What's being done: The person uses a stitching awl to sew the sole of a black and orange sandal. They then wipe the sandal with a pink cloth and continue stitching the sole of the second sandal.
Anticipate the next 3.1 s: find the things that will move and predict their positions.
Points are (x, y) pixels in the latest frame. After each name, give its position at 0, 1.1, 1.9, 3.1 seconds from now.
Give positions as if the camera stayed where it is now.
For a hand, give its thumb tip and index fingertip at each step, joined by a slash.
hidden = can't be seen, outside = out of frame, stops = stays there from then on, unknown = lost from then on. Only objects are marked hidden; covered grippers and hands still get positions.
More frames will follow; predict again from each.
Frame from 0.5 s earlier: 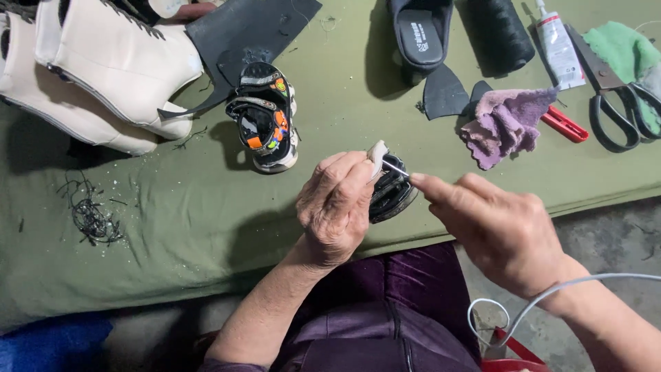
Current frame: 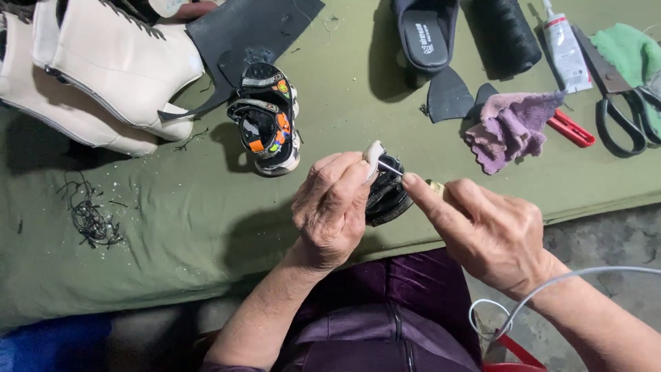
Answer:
black and orange sandal with white sole: (378, 189) (377, 188) (377, 232) (377, 222)
stitching awl with wooden handle: (430, 188) (416, 196) (422, 294) (419, 283)
left hand: (371, 172)/(366, 164) (368, 175)/(365, 165) (386, 239)/(365, 242) (385, 237)/(363, 232)
right hand: (447, 191)/(412, 178) (423, 200)/(390, 175) (393, 223)/(363, 225) (399, 204)/(388, 213)

